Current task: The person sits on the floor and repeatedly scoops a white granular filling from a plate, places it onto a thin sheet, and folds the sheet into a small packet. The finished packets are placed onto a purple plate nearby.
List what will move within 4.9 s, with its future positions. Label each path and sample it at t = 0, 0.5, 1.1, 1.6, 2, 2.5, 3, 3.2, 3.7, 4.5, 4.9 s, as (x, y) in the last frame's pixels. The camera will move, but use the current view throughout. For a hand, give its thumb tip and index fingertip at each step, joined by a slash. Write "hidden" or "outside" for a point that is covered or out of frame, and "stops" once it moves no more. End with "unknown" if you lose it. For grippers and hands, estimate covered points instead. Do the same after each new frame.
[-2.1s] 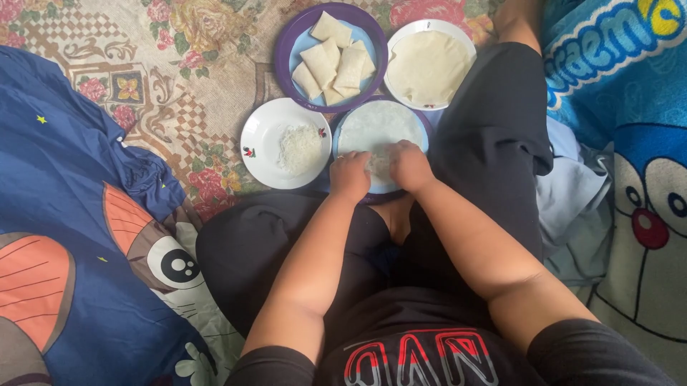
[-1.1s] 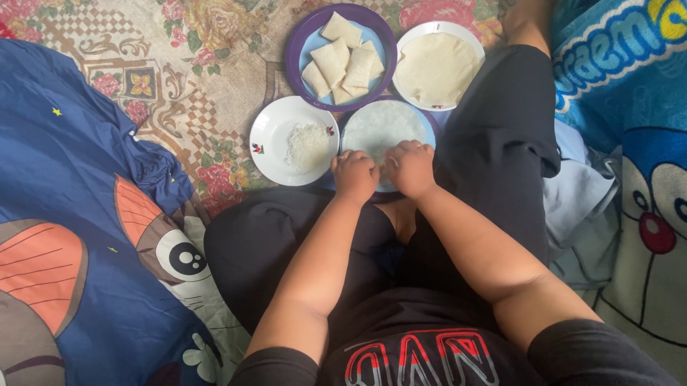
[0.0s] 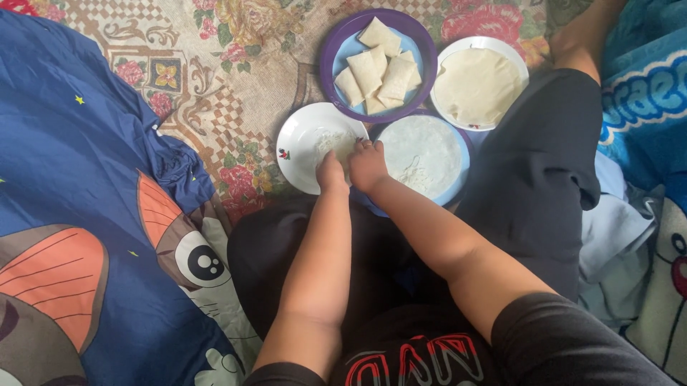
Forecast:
pinch of white shredded filling: hidden (334, 156) (391, 161) (419, 176) (422, 178) (424, 185) (423, 182) hidden hidden hidden hidden
left hand: (333, 141)/(333, 152) (326, 145)/(333, 151) (373, 149)/(383, 150) (409, 178)/(412, 171) (419, 175)/(421, 171) (416, 183)/(432, 163) (411, 184)/(410, 161) (410, 190)/(408, 168) (402, 180)/(407, 175) (404, 181)/(409, 176) (407, 182)/(414, 178)
right hand: (353, 166)/(355, 162) (333, 153)/(331, 152) (394, 166)/(393, 163) (433, 173)/(430, 169) (433, 180)/(430, 171) (429, 172)/(427, 168) (438, 174)/(430, 161) (418, 185)/(429, 164) (438, 179)/(433, 175) (433, 176)/(428, 176) (430, 181)/(422, 173)

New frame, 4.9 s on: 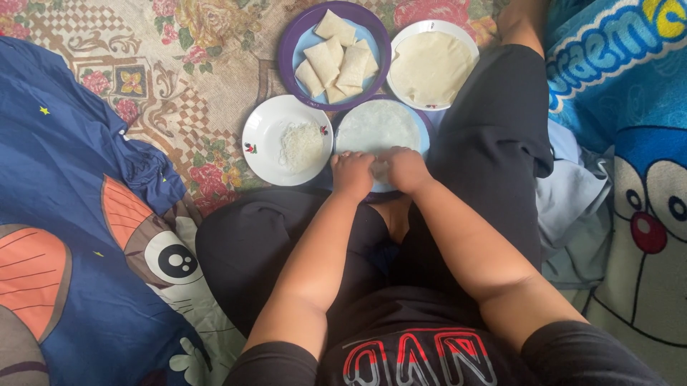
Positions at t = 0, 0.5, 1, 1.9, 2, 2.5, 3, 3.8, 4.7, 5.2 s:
pinch of white shredded filling: hidden hidden hidden hidden hidden hidden hidden (296, 137) (378, 159) (378, 162)
left hand: (366, 168)/(373, 164) (362, 164)/(368, 152) (366, 160)/(373, 161) (369, 159)/(364, 170) (372, 158)/(364, 171) (368, 158)/(363, 163) (286, 138)/(282, 133) (292, 141)/(296, 140) (373, 159)/(372, 154) (365, 170)/(361, 153)
right hand: (390, 166)/(382, 159) (391, 161)/(387, 157) (386, 159)/(388, 159) (381, 161)/(390, 169) (381, 161)/(392, 171) (383, 159)/(387, 164) (353, 161)/(354, 152) (312, 148)/(317, 147) (385, 160)/(381, 159) (395, 158)/(389, 153)

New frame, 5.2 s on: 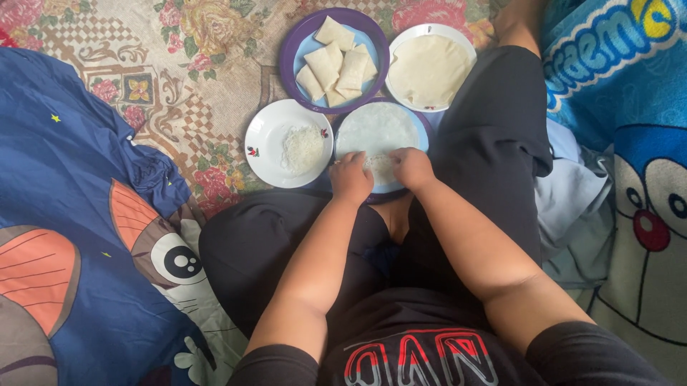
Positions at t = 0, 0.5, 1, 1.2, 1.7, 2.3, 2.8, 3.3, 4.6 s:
pinch of white shredded filling: hidden hidden hidden hidden hidden hidden hidden (298, 140) (382, 166)
left hand: (367, 170)/(363, 154) (370, 172)/(375, 165) (370, 178)/(369, 164) (368, 174)/(367, 159) (367, 176)/(366, 155) (346, 148)/(345, 159) (295, 151)/(294, 153) (294, 147)/(300, 148) (370, 159)/(372, 148)
right hand: (397, 159)/(390, 154) (390, 165)/(383, 160) (385, 166)/(381, 157) (389, 165)/(384, 161) (387, 164)/(387, 153) (360, 151)/(367, 157) (318, 146)/(322, 146) (309, 148)/(314, 147) (394, 166)/(393, 163)

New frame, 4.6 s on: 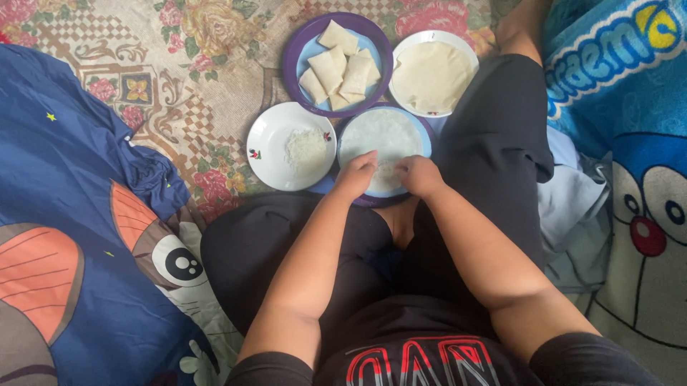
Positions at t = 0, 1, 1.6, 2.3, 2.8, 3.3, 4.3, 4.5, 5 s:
left hand: (374, 163)/(375, 152) (365, 174)/(364, 161) (370, 170)/(373, 169) (308, 157)/(316, 158) (310, 160)/(314, 155) (303, 162)/(301, 148) (310, 160)/(308, 143) (314, 145)/(308, 139) (306, 150)/(302, 144)
right hand: (397, 170)/(396, 167) (391, 167)/(392, 161) (394, 165)/(391, 163) (365, 163)/(366, 158) (324, 157)/(320, 147) (320, 156)/(319, 156) (309, 137)/(306, 139) (302, 135)/(298, 135) (300, 132)/(297, 129)

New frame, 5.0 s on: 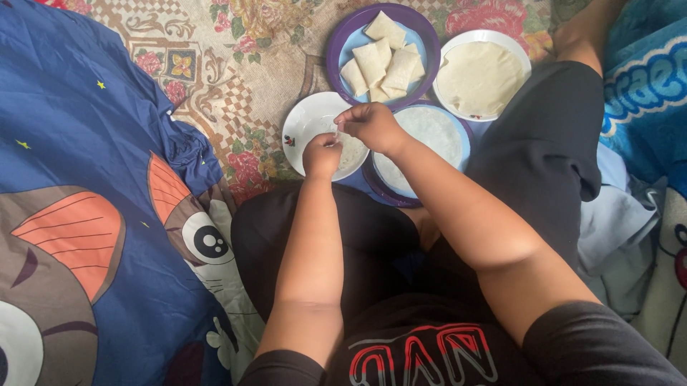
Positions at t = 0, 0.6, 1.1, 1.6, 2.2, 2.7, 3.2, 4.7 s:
pinch of white shredded filling: (337, 137) (420, 172) (416, 175) hidden hidden hidden hidden hidden
pinch of white shredded filling: hidden hidden hidden hidden hidden hidden (341, 141) (409, 168)
left hand: (341, 144)/(336, 137) (409, 176)/(418, 157) (399, 174)/(404, 166) (403, 174)/(407, 167) (401, 168)/(399, 168) (333, 149)/(333, 142) (334, 147)/(339, 142) (407, 174)/(405, 160)
right hand: (340, 126)/(337, 122) (430, 172)/(426, 167) (431, 166)/(427, 163) (430, 173)/(430, 169) (424, 173)/(422, 163) (394, 151)/(392, 148) (357, 150)/(358, 151) (429, 176)/(429, 167)

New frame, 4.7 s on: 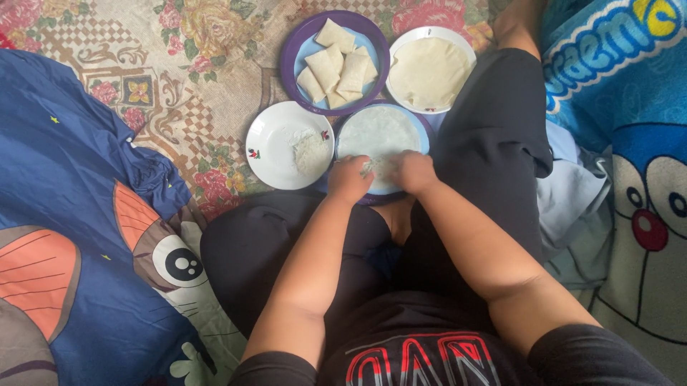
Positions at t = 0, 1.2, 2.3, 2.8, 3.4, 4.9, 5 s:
pinch of white shredded filling: hidden (303, 143) (295, 140) (337, 145) (375, 166) hidden hidden
left hand: (371, 172)/(367, 159) (302, 143)/(304, 144) (288, 137)/(296, 140) (330, 131)/(339, 140) (363, 170)/(363, 158) (373, 160)/(363, 175) (374, 164)/(362, 178)
right hand: (392, 171)/(392, 163) (342, 150)/(344, 150) (303, 135)/(301, 137) (343, 139)/(339, 139) (393, 164)/(395, 158) (384, 159)/(394, 171) (382, 160)/(392, 170)

